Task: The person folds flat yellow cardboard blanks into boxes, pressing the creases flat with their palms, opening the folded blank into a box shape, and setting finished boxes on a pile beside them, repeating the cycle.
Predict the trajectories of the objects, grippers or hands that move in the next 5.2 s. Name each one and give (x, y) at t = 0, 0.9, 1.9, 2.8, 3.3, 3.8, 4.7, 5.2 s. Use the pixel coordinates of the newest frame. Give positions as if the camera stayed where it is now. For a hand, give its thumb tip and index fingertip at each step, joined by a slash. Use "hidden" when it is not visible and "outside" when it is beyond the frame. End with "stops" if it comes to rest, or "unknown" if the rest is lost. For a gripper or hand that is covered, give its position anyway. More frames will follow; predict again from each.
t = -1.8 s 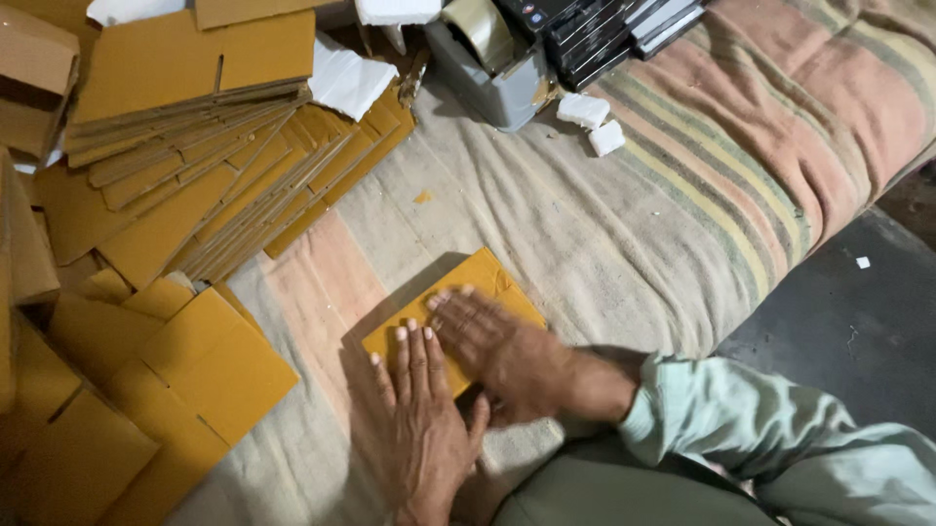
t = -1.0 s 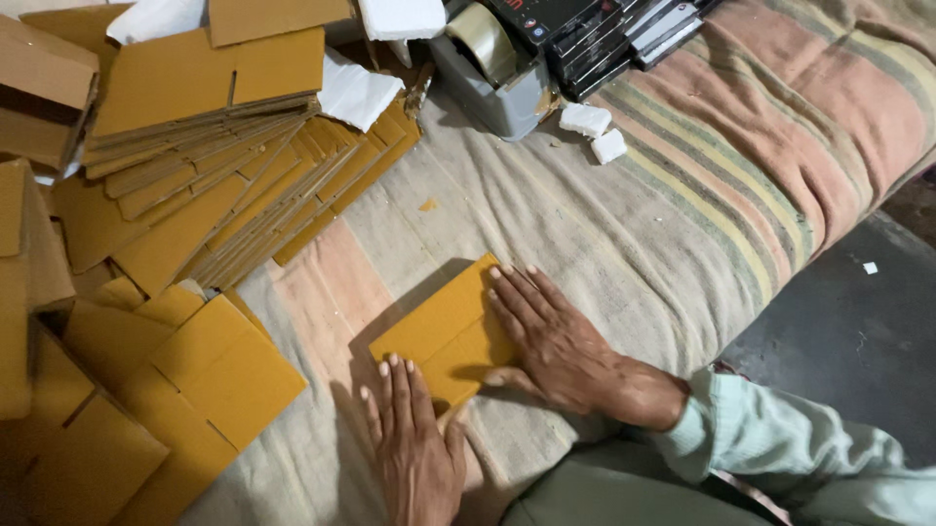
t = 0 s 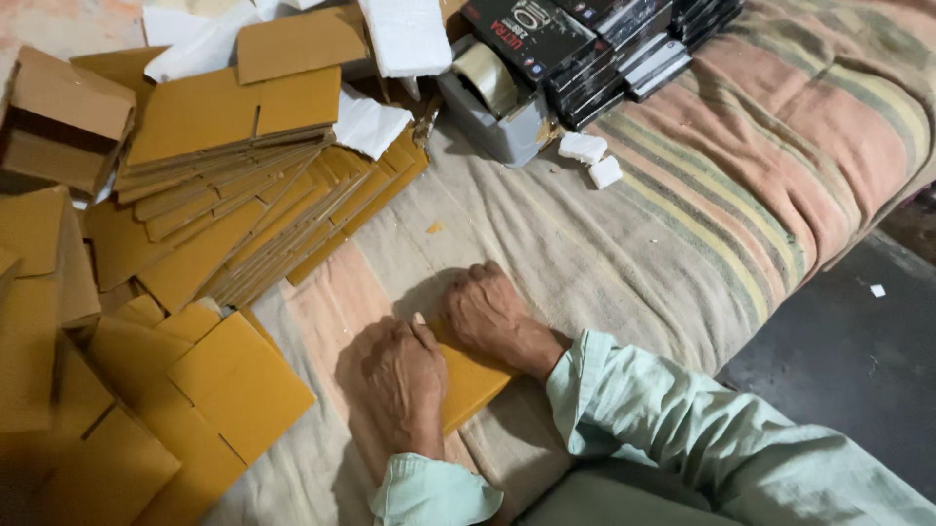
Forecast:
yellow cardboard box: (456, 362) (463, 360) (460, 356) (461, 351) (458, 350) (466, 346) (468, 344) (465, 351)
left hand: (423, 322)/(414, 324) (429, 321)/(417, 298) (438, 309)/(418, 313) (476, 412)/(420, 357) (480, 405)/(421, 355) (486, 406)/(435, 348) (446, 345)/(419, 316) (411, 331)/(402, 326)
right hand: (449, 317)/(464, 309) (412, 350)/(415, 329) (422, 336)/(427, 321) (509, 392)/(474, 311) (504, 389)/(470, 324) (495, 396)/(461, 339) (457, 357)/(448, 302) (462, 294)/(479, 284)

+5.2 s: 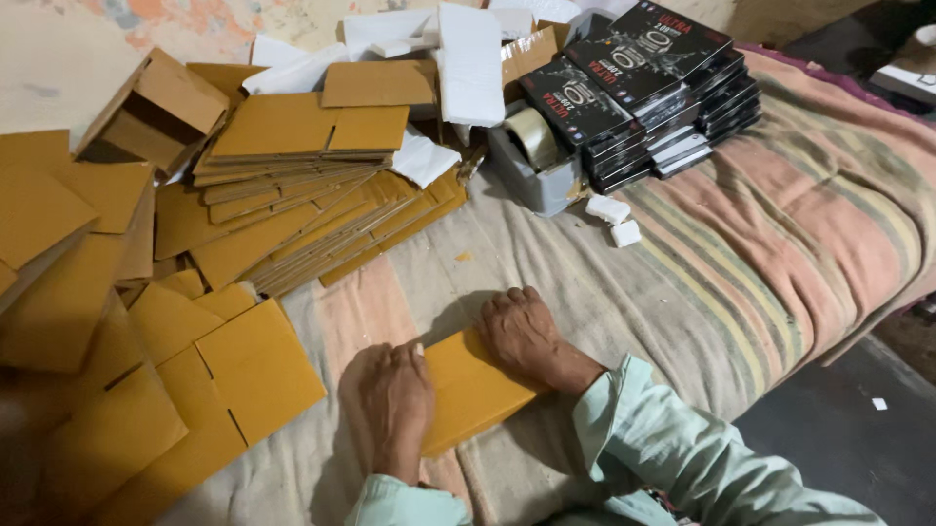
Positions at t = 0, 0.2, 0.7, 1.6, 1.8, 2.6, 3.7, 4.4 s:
left hand: (420, 350)/(412, 346) (441, 342)/(432, 335) (426, 342)/(422, 342) (434, 341)/(427, 332) (420, 339)/(419, 339) (464, 445)/(423, 377) (419, 370)/(387, 353) (403, 423)/(382, 388)
right hand: (476, 324)/(492, 317) (440, 350)/(446, 332) (433, 360)/(441, 344) (434, 349)/(440, 336) (456, 330)/(459, 311) (504, 426)/(489, 333) (483, 335)/(494, 302) (523, 357)/(523, 314)

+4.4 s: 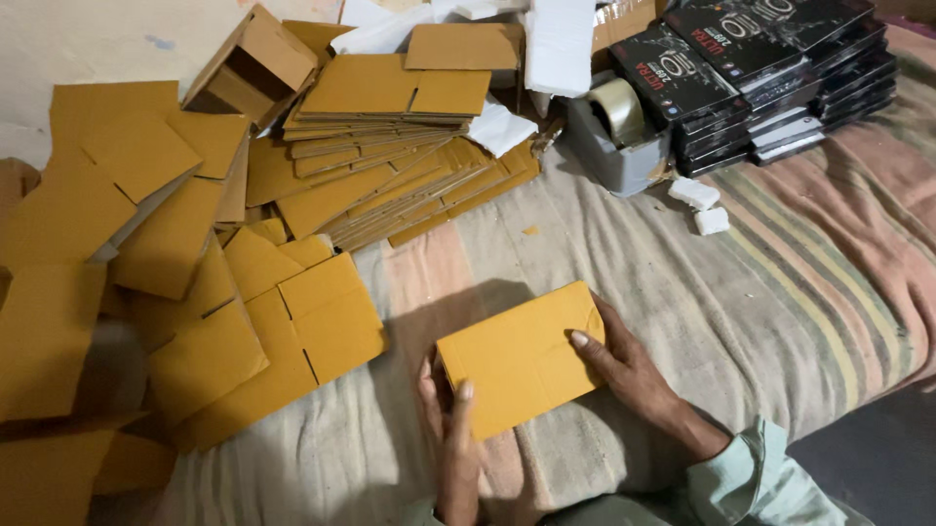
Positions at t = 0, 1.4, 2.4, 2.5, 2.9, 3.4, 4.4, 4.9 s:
yellow cardboard box blank: (290, 345) (490, 316) (501, 355) (508, 356) (496, 325) (498, 338) stops
left hand: (456, 386)/(437, 351) (426, 406)/(432, 391) (385, 352)/(447, 351) (392, 367)/(463, 353) (440, 353)/(455, 330) (467, 333)/(447, 303) (497, 310)/(480, 277) (484, 297)/(475, 293)
right hand: (581, 339)/(584, 296) (599, 334)/(584, 324) (569, 358)/(583, 304) (568, 349)/(573, 312) (545, 258)/(535, 252) (562, 267)/(529, 278) (509, 321)/(515, 273) (498, 319)/(500, 270)

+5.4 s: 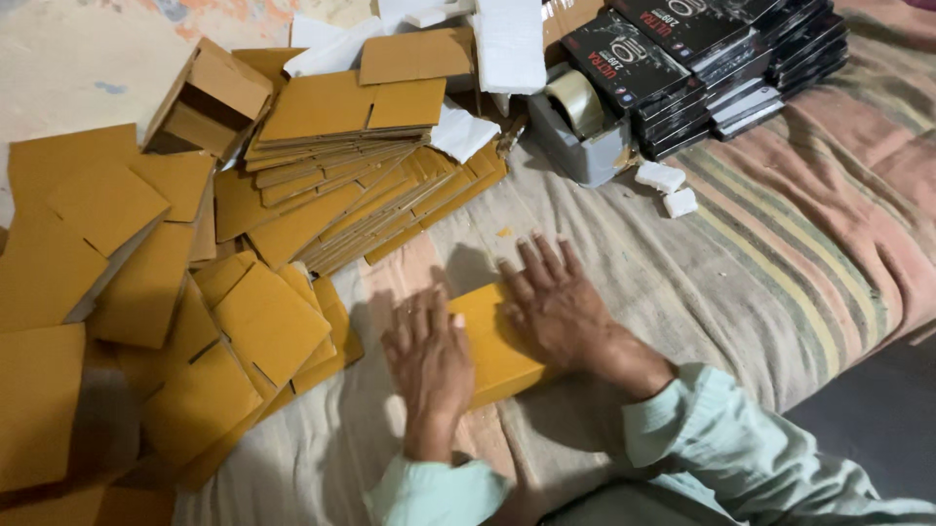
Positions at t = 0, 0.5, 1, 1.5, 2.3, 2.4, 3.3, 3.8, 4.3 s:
yellow cardboard box blank: (493, 340) (488, 336) (489, 334) (486, 331) (486, 333) (485, 331) (495, 344) (496, 362) (504, 373)
left hand: (458, 322)/(435, 290) (491, 405)/(443, 347) (491, 402)/(450, 342) (505, 410)/(464, 337) (489, 406)/(437, 337) (495, 408)/(450, 336) (453, 294)/(430, 298) (443, 371)/(439, 352) (461, 410)/(461, 376)
right hand: (507, 308)/(508, 259) (552, 373)/(535, 298) (561, 360)/(540, 303) (550, 370)/(536, 312) (561, 355)/(541, 299) (550, 364)/(533, 306) (481, 280)/(516, 275) (538, 343)/(548, 300) (580, 385)/(550, 332)

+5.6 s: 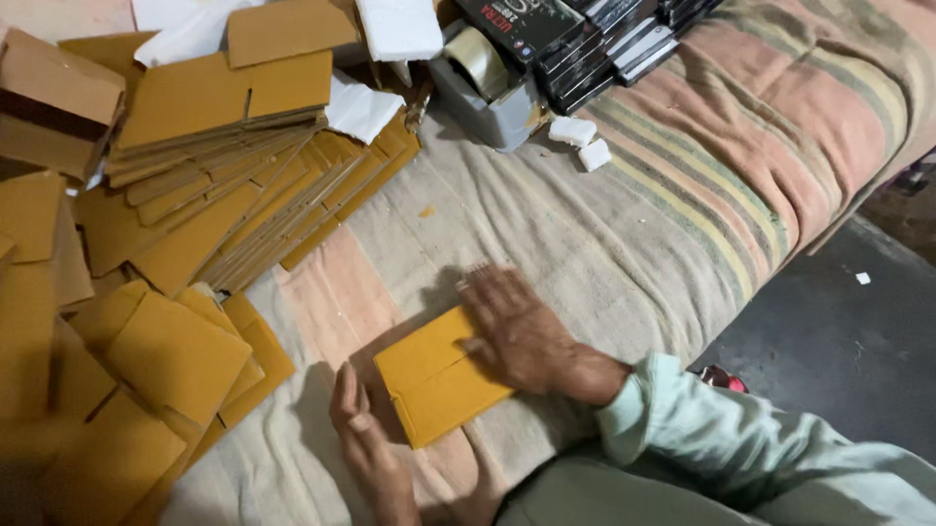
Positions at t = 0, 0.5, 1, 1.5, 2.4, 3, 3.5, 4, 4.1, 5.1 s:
yellow cardboard box blank: (456, 370) (461, 361) (459, 369) (466, 360) (461, 362) (461, 357) (464, 358) (453, 369) (452, 368) (461, 348)
left hand: (364, 410)/(352, 367) (413, 336)/(409, 335) (421, 330)/(412, 341) (485, 433)/(412, 348) (477, 433)/(417, 370) (485, 430)/(428, 353) (480, 429)/(421, 357) (477, 425)/(399, 352) (488, 426)/(407, 347) (487, 428)/(407, 338)
right hand: (466, 347)/(465, 285) (432, 345)/(443, 332) (449, 334)/(459, 319) (454, 408)/(417, 336) (498, 392)/(473, 327) (479, 422)/(452, 338) (484, 412)/(458, 321) (486, 412)/(451, 310) (484, 413)/(455, 314) (482, 415)/(436, 319)

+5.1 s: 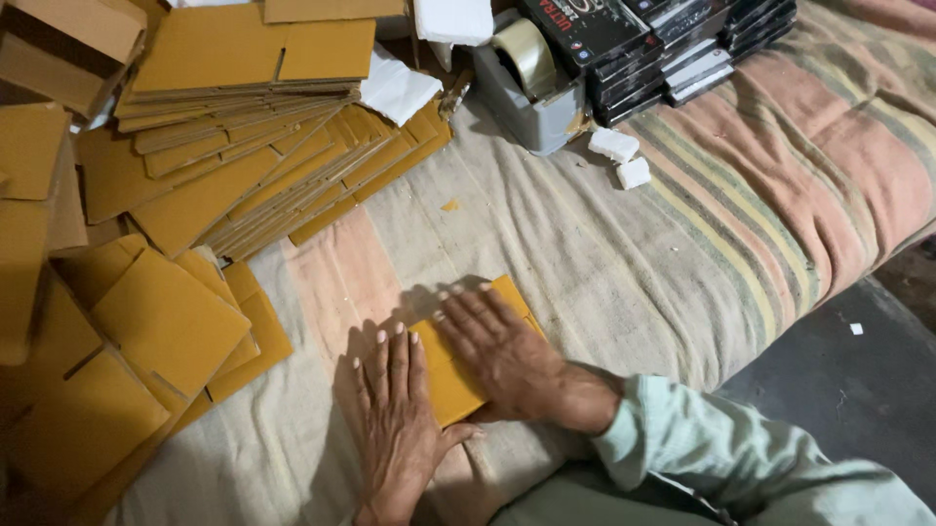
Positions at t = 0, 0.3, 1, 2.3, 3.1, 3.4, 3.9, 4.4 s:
left hand: (480, 436)/(410, 333) (486, 412)/(430, 341) (431, 366)/(386, 330) (403, 325)/(397, 321) (405, 327)/(401, 326) (391, 330)/(387, 328) (402, 324)/(394, 318) (430, 346)/(408, 309)
right hand: (476, 422)/(443, 318) (496, 411)/(473, 307) (494, 358)/(504, 289) (476, 302)/(484, 293) (466, 306)/(471, 294) (399, 344)/(404, 326) (447, 334)/(435, 300) (464, 357)/(471, 283)

